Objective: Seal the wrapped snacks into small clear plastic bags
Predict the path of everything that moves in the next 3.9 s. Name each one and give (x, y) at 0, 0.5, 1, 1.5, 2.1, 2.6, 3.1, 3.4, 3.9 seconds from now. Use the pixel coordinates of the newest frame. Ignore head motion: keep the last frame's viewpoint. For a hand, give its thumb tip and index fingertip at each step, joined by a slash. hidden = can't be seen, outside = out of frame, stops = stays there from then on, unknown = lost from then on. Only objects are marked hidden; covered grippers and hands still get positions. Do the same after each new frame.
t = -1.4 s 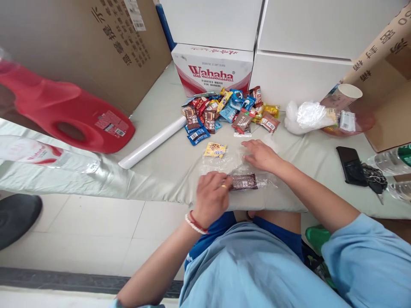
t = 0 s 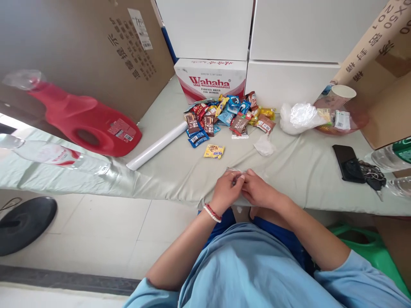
brown snack packet in clear plastic wrap: (239, 177) (247, 176) (227, 174) (285, 148) (304, 119) (317, 99) (311, 108) stops
small crumpled clear plastic bag: (264, 146) (264, 146) (264, 146) (264, 146) (264, 146) (264, 146) (249, 157) (228, 171) (235, 178)
left hand: (239, 178)/(241, 177) (243, 186)/(247, 179) (221, 181)/(225, 174) (224, 175)/(228, 173) (220, 183)/(226, 180) (218, 182)/(224, 179) (211, 174)/(220, 174) (213, 176)/(212, 175) (216, 185)/(214, 185)
right hand: (243, 188)/(237, 192) (261, 177)/(260, 178) (233, 186)/(234, 173) (281, 161)/(292, 146) unknown

